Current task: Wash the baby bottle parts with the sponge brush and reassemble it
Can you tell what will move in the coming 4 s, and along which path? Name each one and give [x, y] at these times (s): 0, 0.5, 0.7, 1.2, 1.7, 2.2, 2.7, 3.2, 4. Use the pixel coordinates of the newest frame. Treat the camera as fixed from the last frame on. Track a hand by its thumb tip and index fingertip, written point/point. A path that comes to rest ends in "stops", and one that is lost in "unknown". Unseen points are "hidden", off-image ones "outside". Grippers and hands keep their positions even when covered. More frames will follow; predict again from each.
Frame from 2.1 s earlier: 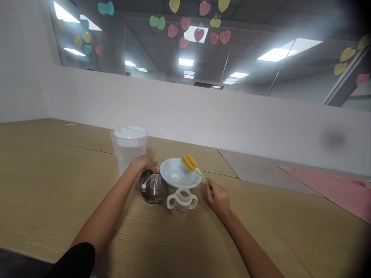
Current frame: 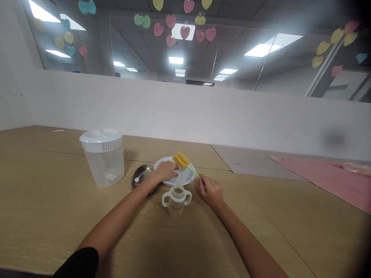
clear bottle nipple: hidden [179, 171] [178, 169] [174, 161] [180, 160] [161, 168] [148, 176] hidden hidden
small white bottle cap piece: [170, 175] [170, 175] [170, 175] [170, 175] [170, 175] [170, 175] [170, 175] [170, 175] [171, 158]
left hand: [177, 174]/[178, 169] [178, 174]/[180, 174] [176, 172]/[178, 170] [171, 161]/[175, 159] [178, 157]/[180, 155] [159, 164]/[156, 164] [147, 178]/[148, 174] [166, 172]/[167, 172] [170, 153]/[171, 159]

